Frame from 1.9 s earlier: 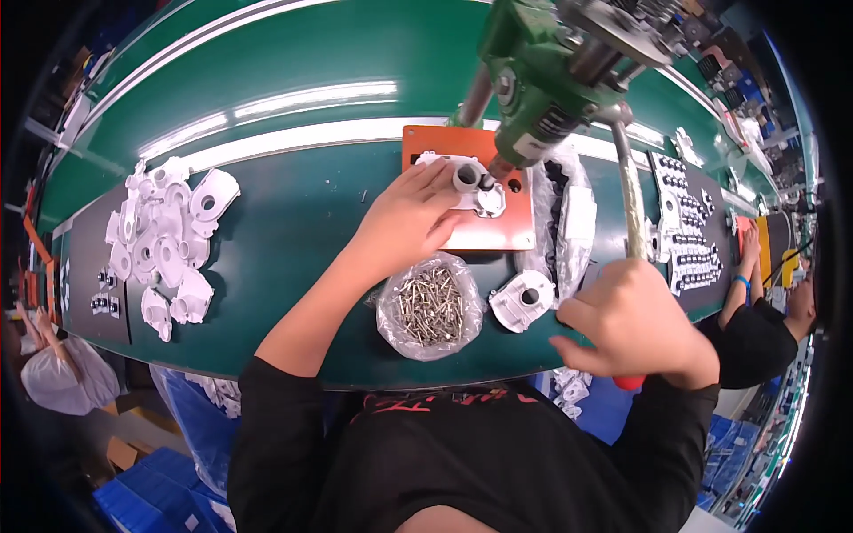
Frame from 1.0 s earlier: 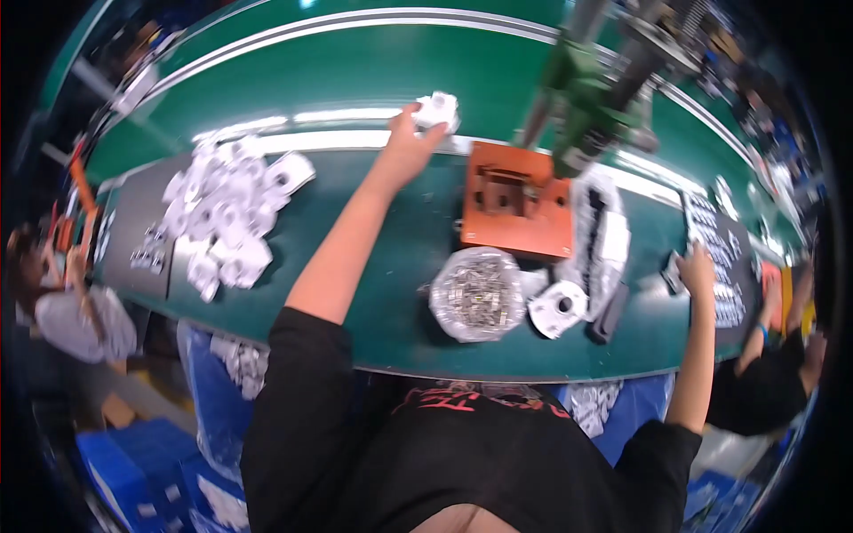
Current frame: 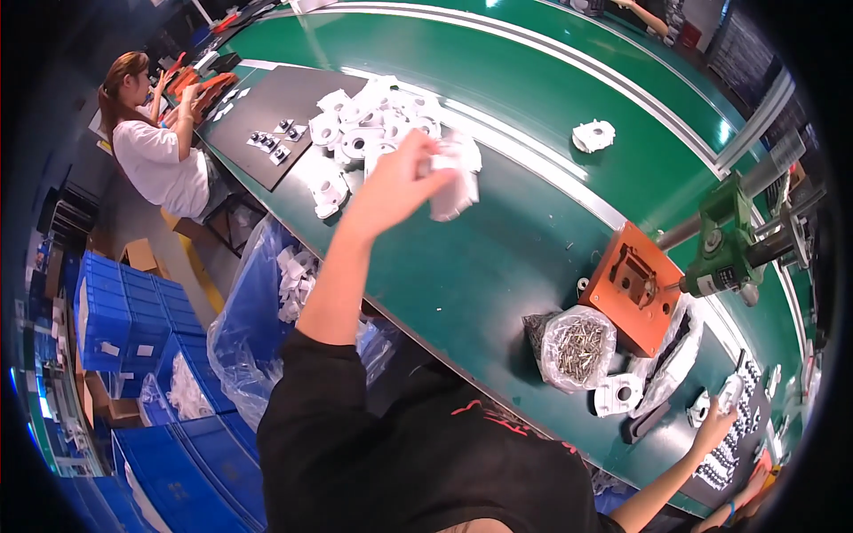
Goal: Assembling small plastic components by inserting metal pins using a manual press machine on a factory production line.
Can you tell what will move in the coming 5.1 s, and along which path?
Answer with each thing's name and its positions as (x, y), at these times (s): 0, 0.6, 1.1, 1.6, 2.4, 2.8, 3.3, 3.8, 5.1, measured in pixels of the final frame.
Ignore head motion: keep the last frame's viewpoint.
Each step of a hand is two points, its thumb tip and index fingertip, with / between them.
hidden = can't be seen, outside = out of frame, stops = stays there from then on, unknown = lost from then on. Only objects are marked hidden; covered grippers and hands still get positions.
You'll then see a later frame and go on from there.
white plastic housing with tube: (453, 176) (672, 349) (683, 329) (680, 325) (651, 285) (648, 286) stops
white plastic cover with pegs: (729, 393) (668, 366) (687, 338) (683, 335) (658, 304) (655, 304) (649, 303) hidden (647, 304)
left hand: (450, 175)/(437, 155) (650, 345)/(676, 334) (663, 342)/(667, 326) (660, 338)/(660, 332) (631, 291)/(636, 286) (631, 298)/(631, 290) (618, 291)/(627, 286) stops
right hand: (716, 397)/(730, 401) (649, 375)/(682, 339) (669, 353)/(707, 329) (654, 342)/(693, 328) (646, 360)/(650, 355) (673, 353)/(679, 336) (659, 293)/(662, 291) (644, 312)/(648, 299) (582, 350)/(593, 341)

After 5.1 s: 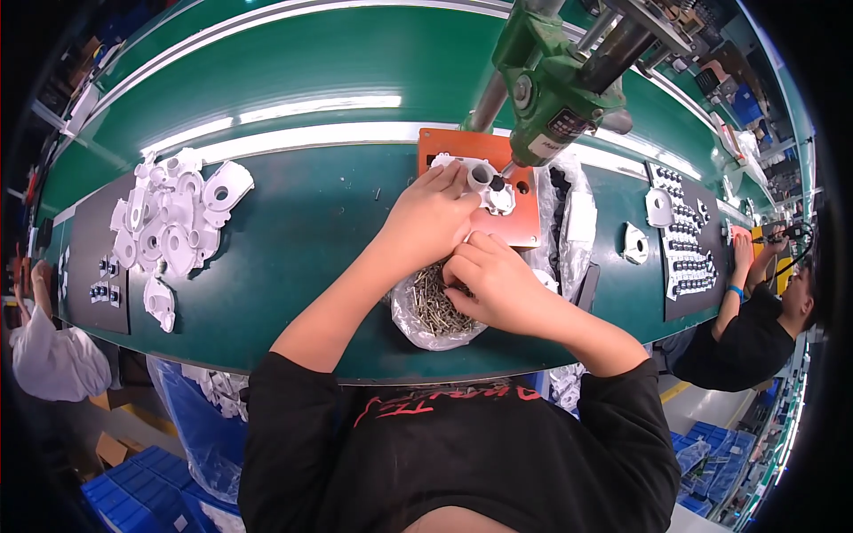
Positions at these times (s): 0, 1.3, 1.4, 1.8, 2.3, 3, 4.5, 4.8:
small metal pin: hidden (551, 201) (548, 196) (530, 185) stops
right hand: (455, 291)/(458, 279) (554, 205)/(557, 199) (551, 199)/(555, 195) (534, 185)/(537, 183) stops

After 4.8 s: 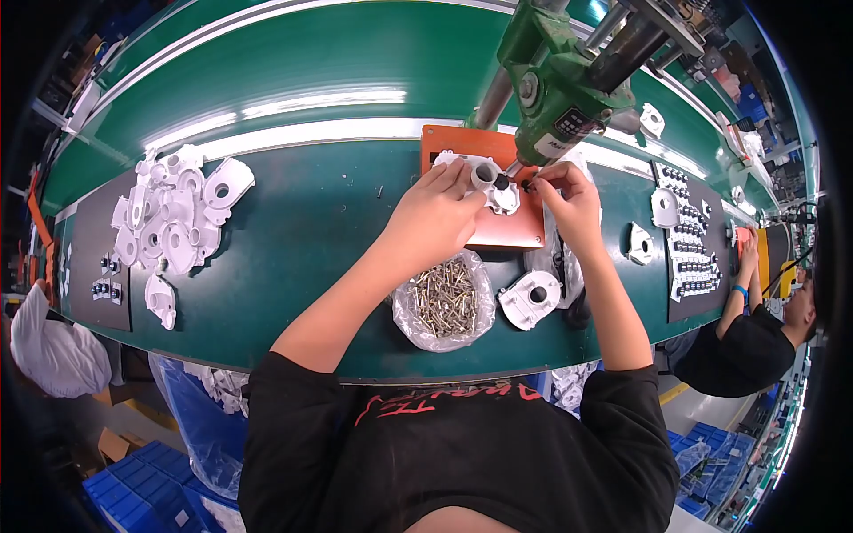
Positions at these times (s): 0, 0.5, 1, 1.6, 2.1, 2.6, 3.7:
small metal pin: (534, 179) (519, 176) (519, 176) (506, 176) (507, 177) hidden hidden
right hand: (537, 182)/(540, 178) (524, 181)/(528, 178) (526, 178)/(525, 174) (510, 176)/(509, 166) (511, 181)/(513, 172) (522, 197)/(510, 179) outside

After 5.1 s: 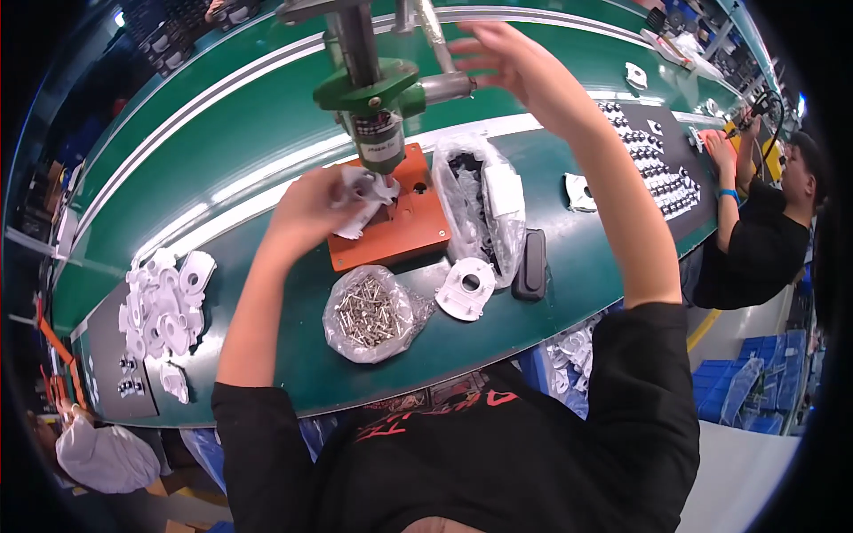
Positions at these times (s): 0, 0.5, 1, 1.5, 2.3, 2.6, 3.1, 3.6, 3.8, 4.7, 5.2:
white plastic housing with tube: (363, 197) (234, 142) (234, 142) (234, 142) (234, 142) (234, 142) (234, 142) hidden hidden hidden hidden
white plastic cover with pegs: (373, 203) (236, 148) (236, 148) (236, 148) (236, 148) (236, 148) (236, 148) hidden hidden hidden hidden
white plastic housing with tube: (173, 333) (173, 333) (172, 322) (141, 288) (354, 237) (361, 235) (429, 182) (345, 215) (366, 196) stops
white plastic cover with pegs: (580, 193) (579, 181) (565, 191) (573, 205) (396, 233) (391, 237) (448, 190) (368, 216) (390, 200) (392, 210) (392, 210)
left hand: (355, 203)/(337, 191) (277, 160)/(261, 148) (183, 314)/(161, 320) (148, 271)/(153, 250) (335, 218)/(344, 180) (366, 236)/(360, 176) (390, 254)/(362, 191) (344, 243)/(344, 232) (366, 221)/(367, 211) (366, 229)/(371, 211) (370, 231)/(371, 215)
right hand: (479, 43)/(462, 26) (566, 188)/(583, 158) (557, 196)/(567, 171) (572, 225)/(576, 179) (390, 284)/(394, 180) (383, 280)/(393, 178) (420, 232)/(457, 138) (479, 205)/(475, 183) (476, 214)/(473, 195) (417, 183)/(416, 175) (405, 192)/(407, 187)

